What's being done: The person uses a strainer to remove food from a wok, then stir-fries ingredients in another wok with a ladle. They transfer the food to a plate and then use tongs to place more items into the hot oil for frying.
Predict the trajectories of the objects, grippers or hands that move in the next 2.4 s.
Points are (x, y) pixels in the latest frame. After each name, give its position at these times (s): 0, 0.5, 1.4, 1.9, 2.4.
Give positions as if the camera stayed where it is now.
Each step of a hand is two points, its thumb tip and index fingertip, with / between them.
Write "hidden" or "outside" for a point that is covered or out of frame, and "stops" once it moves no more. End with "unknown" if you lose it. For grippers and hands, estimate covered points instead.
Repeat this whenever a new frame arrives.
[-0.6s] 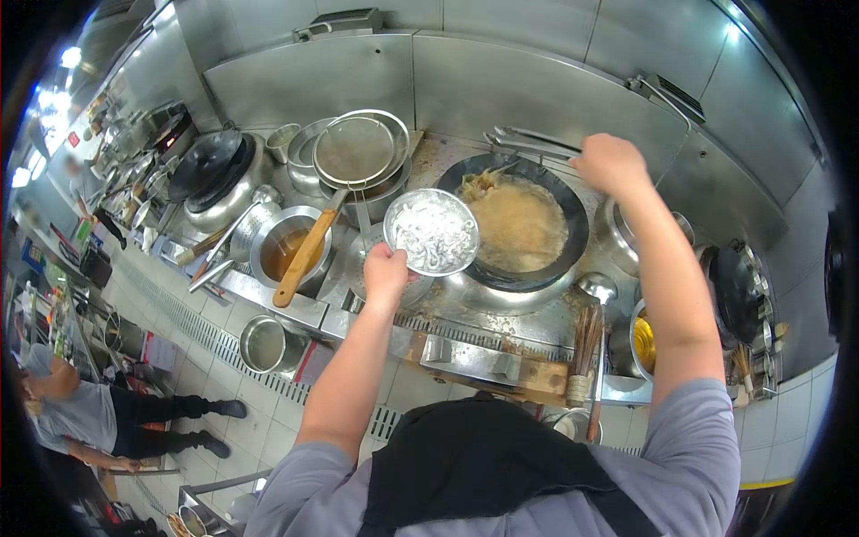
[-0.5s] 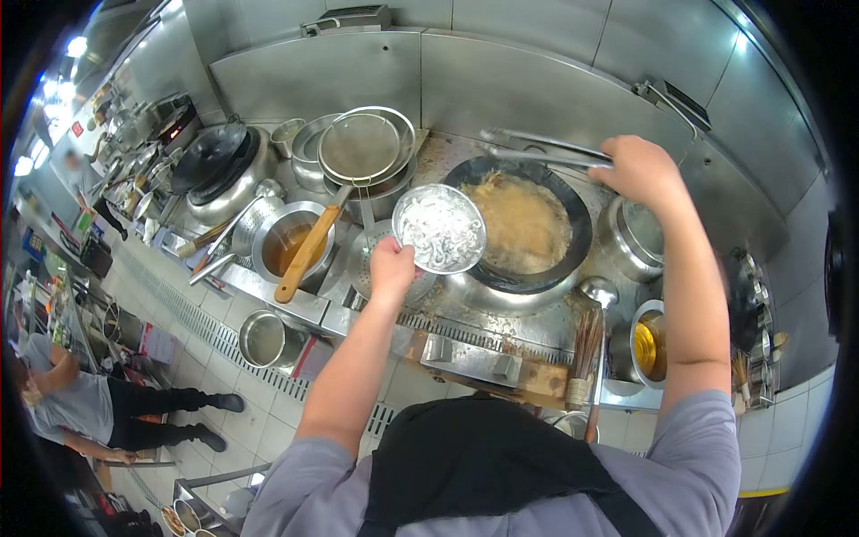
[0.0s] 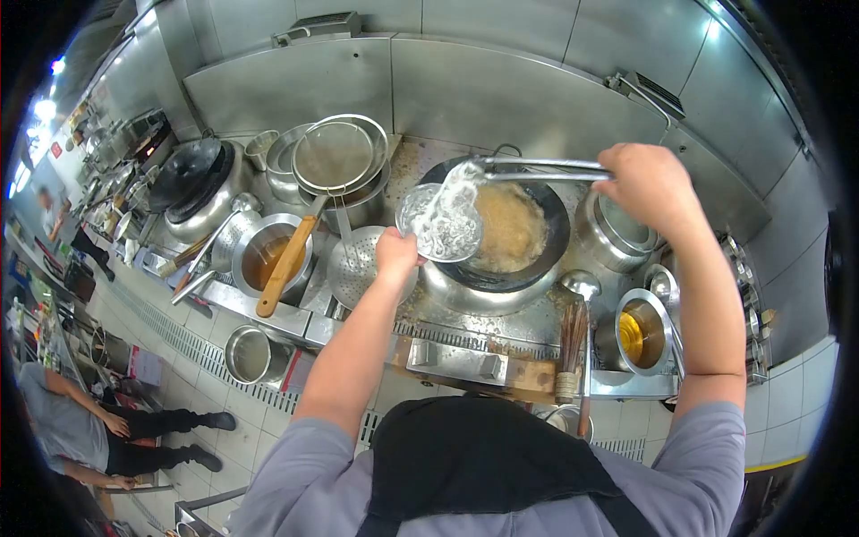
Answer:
small steel bowl of battered food: (439, 224) (464, 195) (455, 215) (437, 222) (449, 225)
long metal tongs: (540, 169) (582, 125) (612, 90) (605, 127) (542, 194)
clump of white battered strips: (456, 192) (475, 144) (501, 110) (528, 146) hidden
left hand: (412, 233)/(411, 239) (437, 205)/(439, 209) (426, 224)/(426, 229) (408, 237)/(409, 237) (419, 241)/(416, 248)
right hand: (608, 188)/(615, 172) (648, 155)/(658, 143) (686, 123)/(694, 112) (646, 152)/(656, 146) (598, 214)/(608, 192)

